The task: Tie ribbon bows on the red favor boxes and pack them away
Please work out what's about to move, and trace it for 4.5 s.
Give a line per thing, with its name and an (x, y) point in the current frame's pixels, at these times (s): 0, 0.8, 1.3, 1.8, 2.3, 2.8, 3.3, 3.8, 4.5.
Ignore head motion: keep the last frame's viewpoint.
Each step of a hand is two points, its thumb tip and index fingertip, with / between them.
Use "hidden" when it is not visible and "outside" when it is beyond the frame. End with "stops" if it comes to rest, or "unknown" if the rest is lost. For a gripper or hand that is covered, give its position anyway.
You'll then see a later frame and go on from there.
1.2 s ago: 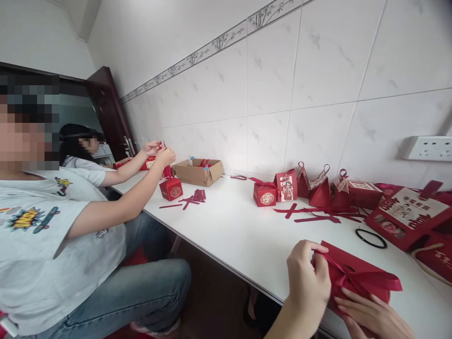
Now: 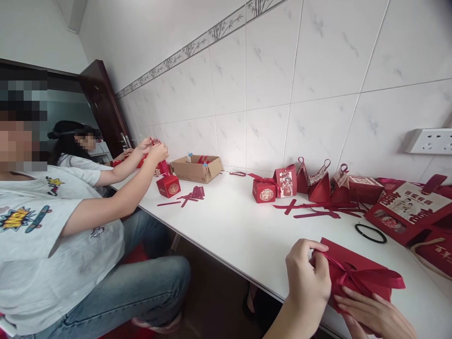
red favor box with ribbon bow: (355, 278) (366, 293) (358, 297) (360, 295) (355, 305) (353, 301) (351, 300) (356, 296) (357, 289)
left hand: (316, 254)/(328, 251) (319, 268)/(339, 267) (313, 266)/(315, 262) (322, 269)/(322, 262) (329, 255)/(316, 266) (325, 253)/(310, 268) (320, 253)/(305, 267) (338, 270)/(316, 252) (356, 284)/(333, 257)

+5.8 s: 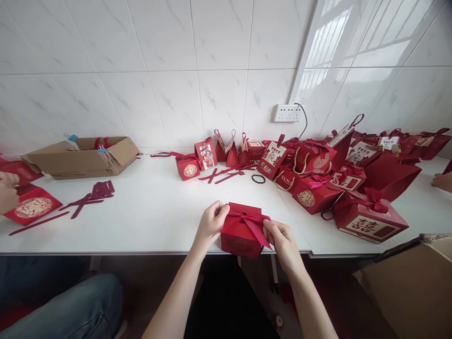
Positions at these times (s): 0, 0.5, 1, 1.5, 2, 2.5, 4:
red favor box with ribbon bow: (243, 230) (243, 231) (246, 230) (244, 229) (250, 232) (250, 235) (252, 225)
left hand: (230, 204)/(220, 217) (231, 205)/(218, 217) (227, 208)/(219, 225) (238, 216)/(231, 201) (236, 214)/(226, 197) (153, 202)/(143, 207) (250, 214)/(246, 208)
right hand: (263, 217)/(269, 239) (263, 212)/(273, 232) (266, 215)/(275, 237) (257, 242)/(256, 235) (211, 164)/(206, 170) (195, 150)/(199, 171) (244, 241)/(235, 241)

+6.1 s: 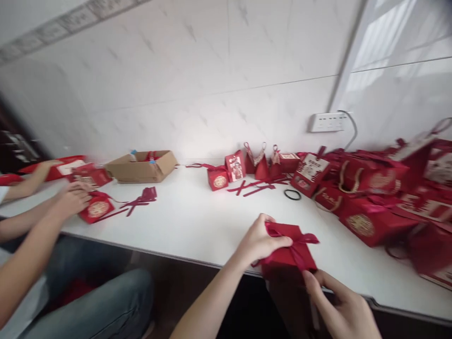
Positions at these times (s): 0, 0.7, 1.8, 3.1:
left hand: (293, 241)/(275, 223) (270, 221)/(269, 220) (265, 227)/(257, 241) (276, 243)/(272, 225)

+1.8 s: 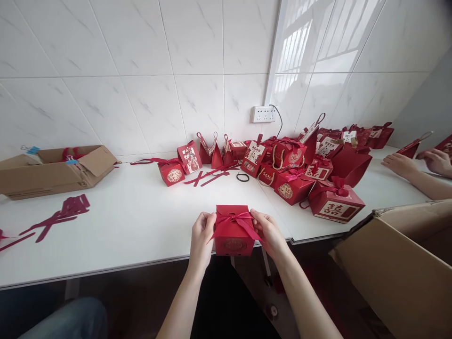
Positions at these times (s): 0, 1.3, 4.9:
left hand: (216, 211)/(212, 226) (226, 222)/(223, 208) (315, 235)/(323, 227)
right hand: (252, 208)/(258, 226) (241, 248)/(248, 207) unknown

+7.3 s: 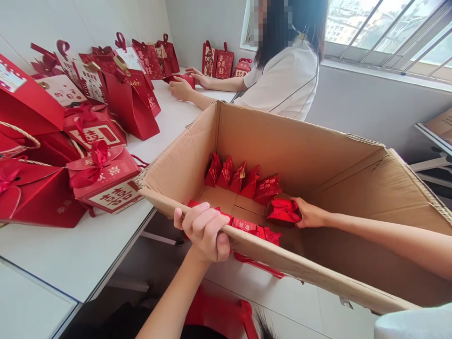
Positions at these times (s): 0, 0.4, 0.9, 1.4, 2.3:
red favor box with ribbon bow: (283, 211) (267, 193) (286, 197) (280, 197) (280, 199)
left hand: (222, 233)/(229, 220) (219, 229)/(229, 213) (255, 201)/(249, 192) (312, 260)/(326, 249) (248, 197)/(230, 182)
right hand: (299, 224)/(286, 203) (287, 211)/(283, 159) (298, 227)/(366, 137) (294, 231)/(348, 154) (295, 228)/(323, 157)

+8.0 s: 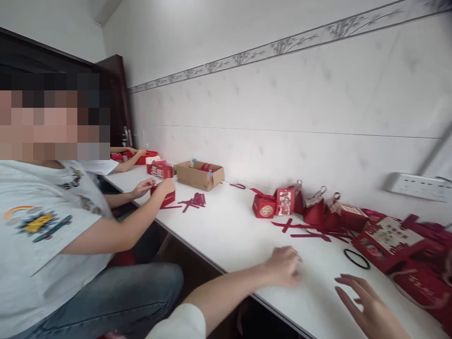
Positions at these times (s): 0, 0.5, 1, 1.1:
left hand: (300, 278)/(301, 262) (258, 218)/(254, 205) (265, 203)/(257, 187) (266, 205)/(260, 187)
right hand: (338, 294)/(336, 287) (343, 299)/(338, 301) unknown

